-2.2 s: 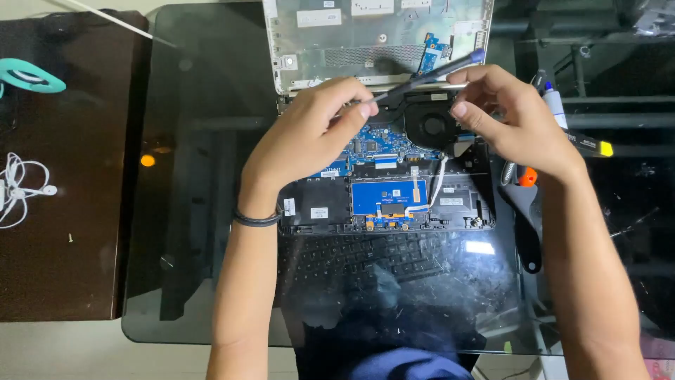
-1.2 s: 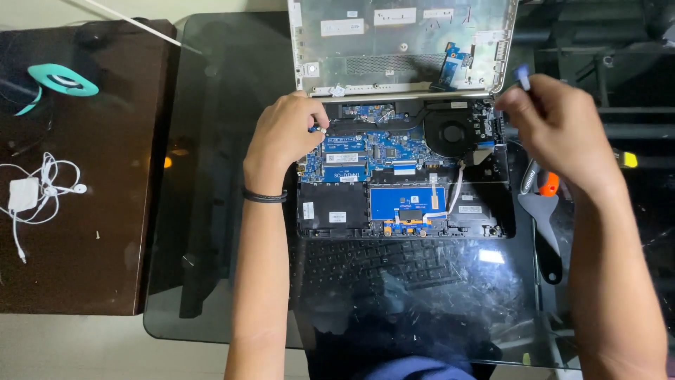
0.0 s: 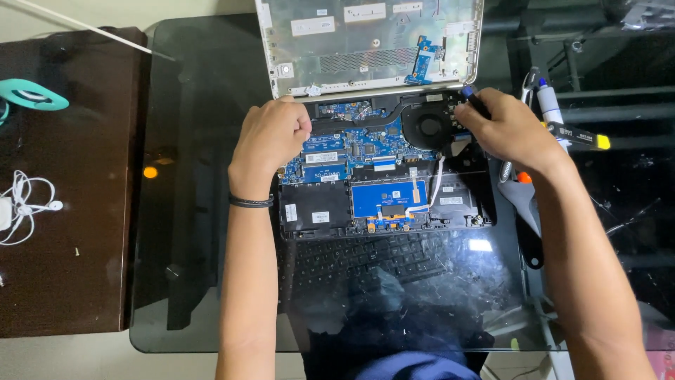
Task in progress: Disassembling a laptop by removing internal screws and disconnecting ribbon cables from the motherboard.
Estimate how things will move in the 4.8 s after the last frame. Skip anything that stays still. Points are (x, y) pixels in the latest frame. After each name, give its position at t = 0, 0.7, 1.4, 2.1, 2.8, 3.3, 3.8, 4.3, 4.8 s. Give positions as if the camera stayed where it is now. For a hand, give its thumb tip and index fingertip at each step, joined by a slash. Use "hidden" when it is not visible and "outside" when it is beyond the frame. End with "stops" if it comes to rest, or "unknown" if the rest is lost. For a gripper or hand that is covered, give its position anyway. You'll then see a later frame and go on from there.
black precision screwdriver with blue cap: (481, 108) (509, 61) (480, 61) (488, 51) (497, 60) (372, 91) (303, 89) (300, 90) (294, 88)
left hand: (300, 125)/(301, 145) (282, 136)/(273, 130) (281, 136)/(273, 128) (281, 135)/(274, 129) (274, 148)/(272, 131) (282, 132)/(276, 124) (301, 102)/(306, 102) (300, 105)/(301, 105) (296, 106)/(295, 106)
right hand: (459, 107)/(473, 125) (544, 20)/(562, 8) (515, 35)/(523, 12) (533, 27)/(540, 2) (546, 39)/(536, 20) (398, 71)/(405, 51) (301, 70)/(296, 49) (295, 69)/(289, 50) (289, 71)/(280, 50)

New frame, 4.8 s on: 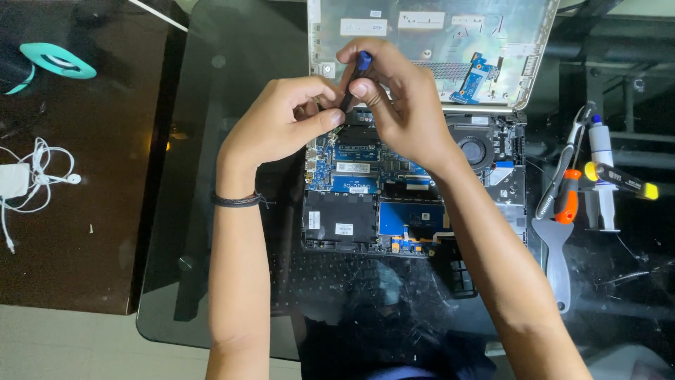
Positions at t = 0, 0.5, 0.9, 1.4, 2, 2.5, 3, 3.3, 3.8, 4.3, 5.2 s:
black precision screwdriver with blue cap: (347, 99) (344, 102) (343, 103) (341, 104) (338, 108) (336, 103) (335, 100) (328, 101) (336, 97) stops
left hand: (341, 115)/(340, 115) (340, 117)/(333, 116) (341, 117)/(328, 119) (338, 118)/(331, 117) (336, 123)/(331, 117) (341, 122)/(320, 116) (326, 114)/(331, 124) (324, 119)/(330, 118) (341, 113)/(331, 112) (335, 108)/(340, 98) (338, 107)/(339, 106)
right hand: (353, 87)/(342, 60) (350, 90)/(340, 64) (349, 90)/(339, 63) (348, 89)/(335, 61) (345, 96)/(330, 66) (324, 91)/(324, 55) (322, 84)/(332, 70) (311, 100)/(316, 77) (335, 81)/(325, 47) (333, 72)/(326, 60) (336, 70)/(326, 39)

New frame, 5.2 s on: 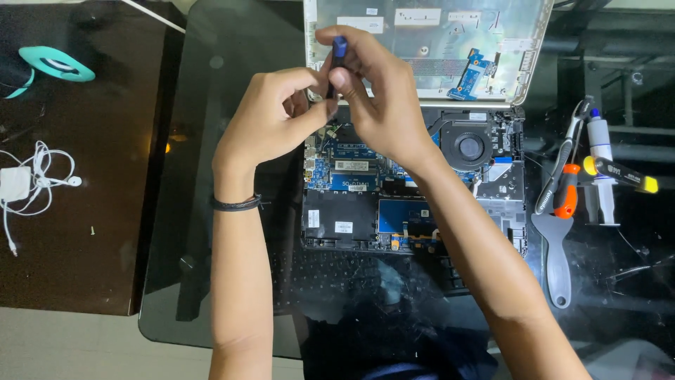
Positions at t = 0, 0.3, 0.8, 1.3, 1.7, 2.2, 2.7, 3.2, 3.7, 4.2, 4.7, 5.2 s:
black precision screwdriver with blue cap: (331, 91) (333, 90) (336, 92) (353, 91) (401, 60) (406, 54) (391, 73) (385, 85) (412, 104) (410, 121) (404, 121) (405, 126)
left hand: (335, 105)/(336, 104) (342, 105)/(324, 105) (338, 109)/(331, 111) (327, 108)/(324, 105) (323, 144)/(331, 137) (319, 124)/(320, 133) (342, 118)/(343, 118) (358, 127)/(354, 129) (356, 127)/(356, 131) (401, 134)/(397, 140) (401, 135)/(390, 143) (406, 144)/(393, 148)
right hand: (331, 68)/(321, 38) (321, 74)/(325, 29) (340, 77)/(332, 15) (354, 61)/(361, 19) (417, 18)/outside (430, 11)/outside (404, 35)/outside (396, 48)/(401, 0) (412, 76)/(409, 31) (410, 100)/(397, 73) (405, 103)/(390, 75) (398, 110)/(399, 76)

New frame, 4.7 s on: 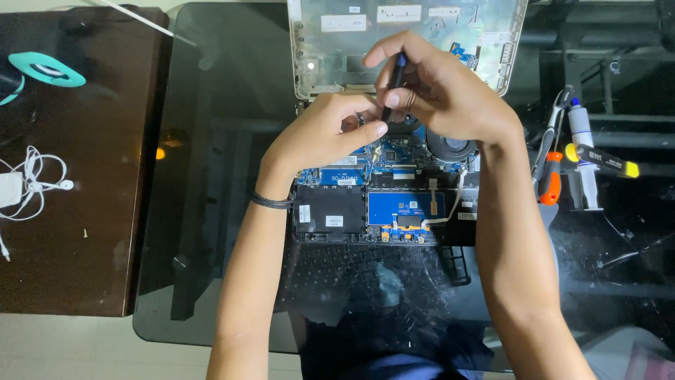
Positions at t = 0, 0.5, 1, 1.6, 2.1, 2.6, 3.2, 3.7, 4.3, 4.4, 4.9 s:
black precision screwdriver with blue cap: (386, 112) (387, 116) (387, 119) (387, 122) (386, 125) (391, 135) (385, 131) (393, 129) (388, 131) (388, 131) (399, 124)
left hand: (384, 126)/(374, 135) (389, 135)/(377, 140) (397, 131)/(371, 141) (395, 135)/(380, 149) (393, 143)/(368, 142) (399, 155)/(404, 152) (392, 150)/(385, 148) (398, 144)/(396, 159) (393, 147)/(367, 145) (393, 144)/(387, 149) (394, 134)/(379, 141)
right hand: (385, 94)/(369, 66) (379, 100)/(379, 68) (394, 99)/(377, 85) (400, 105)/(375, 94) (384, 110)/(381, 102) (427, 126)/(399, 125) (368, 119)/(396, 96) (413, 108)/(389, 104) (381, 119)/(376, 100) (394, 121)/(372, 95) (381, 123)/(387, 83)

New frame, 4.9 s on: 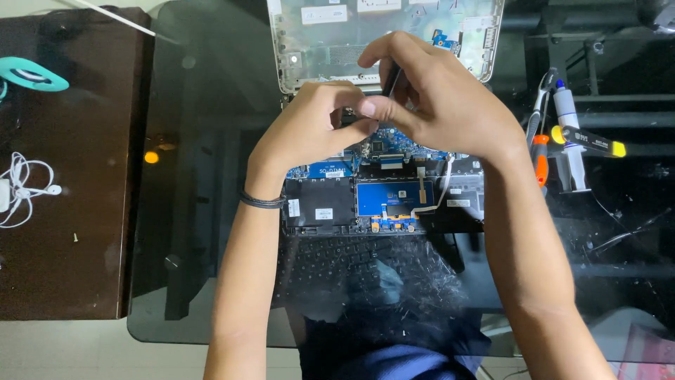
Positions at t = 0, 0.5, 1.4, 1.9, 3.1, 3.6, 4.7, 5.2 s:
black precision screwdriver with blue cap: (380, 111) (377, 113) (388, 105) (425, 71) (483, 74) (472, 92) (485, 89) (506, 107)
left hand: (376, 122)/(362, 130) (375, 129)/(373, 122) (330, 119)/(347, 119) (362, 164)/(360, 159) (383, 137)/(386, 141) (383, 146)/(391, 154) (376, 157)/(399, 169) (374, 165)/(369, 171)
right hand: (359, 110)/(364, 69) (372, 100)/(374, 78) (388, 78)/(396, 57) (436, 27)/(462, 10) (484, 21)/(482, 1) (461, 50)/(461, 33) (473, 53)/(474, 38) (471, 52)/(469, 43)

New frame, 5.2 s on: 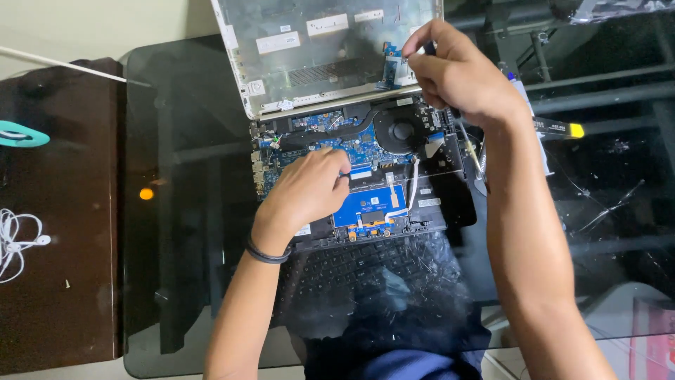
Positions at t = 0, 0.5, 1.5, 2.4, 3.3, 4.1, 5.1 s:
black precision screwdriver with blue cap: (452, 108) (451, 192) (455, 142) (445, 196) (446, 175) (443, 148) (434, 161)
left hand: (342, 177)/(339, 183) (339, 179)/(350, 182) (335, 183)/(352, 176) (333, 180)/(351, 182) (340, 172)/(343, 169) (360, 163)/(366, 156) (352, 176)/(352, 171)
right hand: (411, 61)/(408, 53) (394, 176)/(379, 180) (447, 75)/(451, 86) (398, 176)/(376, 177) (399, 126)/(392, 136) (445, 153)/(441, 159) (438, 165)/(426, 170)

